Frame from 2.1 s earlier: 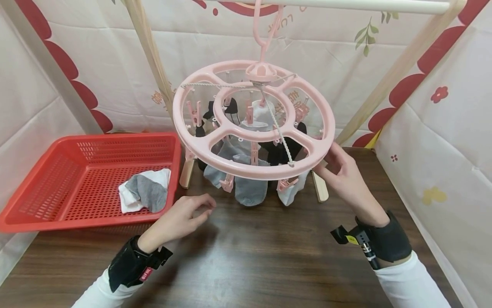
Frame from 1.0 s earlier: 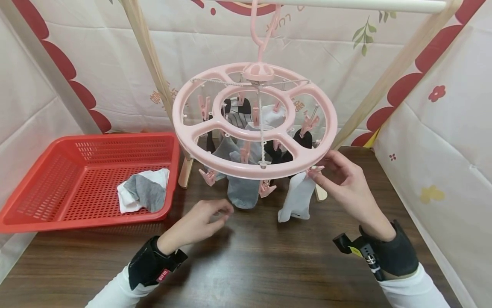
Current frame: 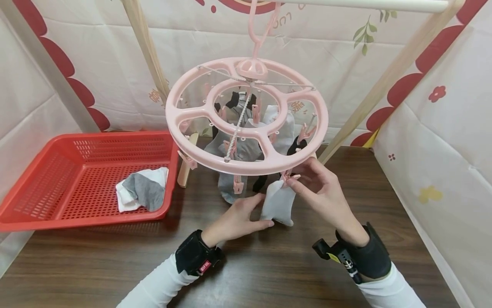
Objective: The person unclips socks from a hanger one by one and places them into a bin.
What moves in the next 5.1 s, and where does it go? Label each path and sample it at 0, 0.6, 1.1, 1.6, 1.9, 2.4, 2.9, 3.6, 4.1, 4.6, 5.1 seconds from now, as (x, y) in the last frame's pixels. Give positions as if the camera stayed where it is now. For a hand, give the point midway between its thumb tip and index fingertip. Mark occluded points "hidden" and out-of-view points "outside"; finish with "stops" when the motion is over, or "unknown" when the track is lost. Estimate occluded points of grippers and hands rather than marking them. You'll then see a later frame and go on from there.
white sock with black logo: (279, 203) (274, 201) (271, 204) (261, 203) (259, 204) (252, 205) (237, 203) (207, 189) (182, 179) (161, 169) (143, 159)
left hand: (279, 213) (279, 210) (275, 209) (266, 209) (263, 209) (256, 210) (241, 207) (215, 195) (190, 183) (171, 171) (148, 156)
right hand: (296, 174) (294, 173) (299, 170) (314, 165) (321, 160) (323, 160) (316, 171) (308, 184) (304, 190) (297, 196) (298, 198)

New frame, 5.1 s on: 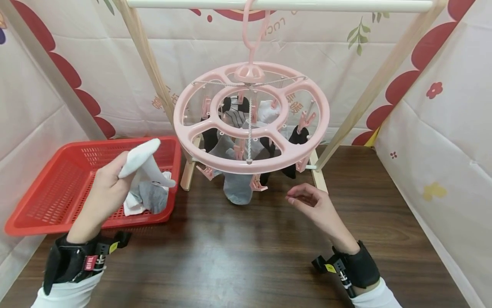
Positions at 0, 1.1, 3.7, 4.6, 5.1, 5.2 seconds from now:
white sock with black logo: (145, 163) (145, 179) stops
gray ankle sock: (238, 185) (238, 185) (238, 185) (237, 193) (231, 194) (229, 194)
left hand: (150, 160) (149, 159) (235, 173) (249, 177) (242, 184) (241, 181)

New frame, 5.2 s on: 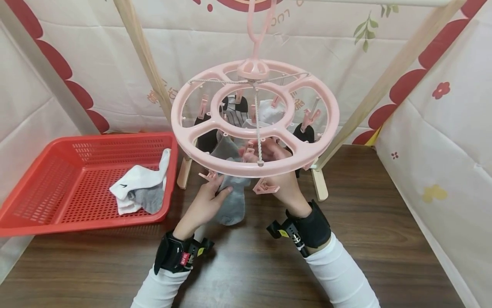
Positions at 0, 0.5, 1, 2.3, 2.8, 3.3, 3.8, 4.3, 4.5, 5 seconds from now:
gray ankle sock: (231, 198) (223, 201) (211, 197) (168, 192) (148, 184) (132, 175) (124, 172) (122, 173) (137, 184) (137, 184)
left hand: (241, 181) (230, 184) (218, 184) (169, 173) (146, 163) (131, 155) (124, 153) (120, 147) (122, 148) (141, 155)

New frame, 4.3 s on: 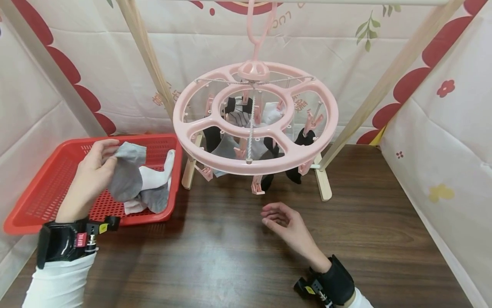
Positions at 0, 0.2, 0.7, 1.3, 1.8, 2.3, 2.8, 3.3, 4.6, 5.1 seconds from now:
gray ankle sock: (127, 173) (141, 184) stops
left hand: (125, 148) (127, 149) (146, 156) (187, 172) (212, 185) (229, 196) (234, 199) (238, 197) unknown
right hand: (271, 215) (271, 217) (272, 219) (274, 219) (281, 203) (300, 168) (293, 143) (288, 132) (291, 137) (290, 138)

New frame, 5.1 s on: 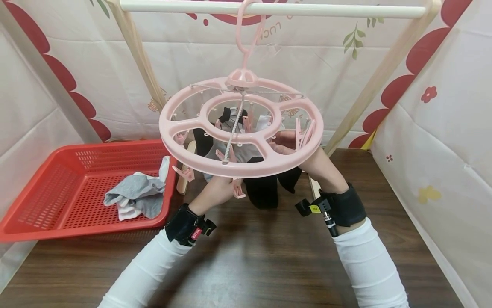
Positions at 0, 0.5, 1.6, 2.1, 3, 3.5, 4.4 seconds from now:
black ankle sock: hidden hidden (204, 191) (180, 181) (123, 170) (111, 172) (110, 192)
right hand: (281, 142) (276, 141) (293, 149) (292, 174) (301, 195) (306, 201) (311, 202)

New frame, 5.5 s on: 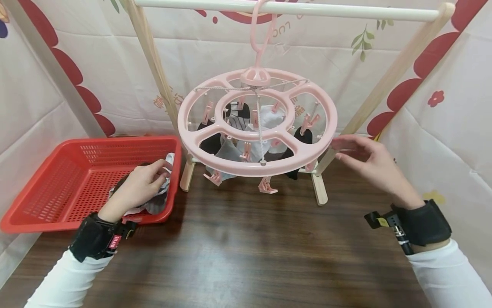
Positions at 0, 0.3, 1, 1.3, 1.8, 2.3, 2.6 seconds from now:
pink round clip hanger: (257, 118) (257, 118) (255, 118) (252, 118) (247, 119) (244, 118) (243, 116)
left hand: (178, 172) (181, 177) (182, 180) (183, 182) (185, 186) (165, 159) (163, 140)
right hand: (342, 150) (351, 129) (342, 125) (336, 134) (329, 145) (321, 147) (317, 148)

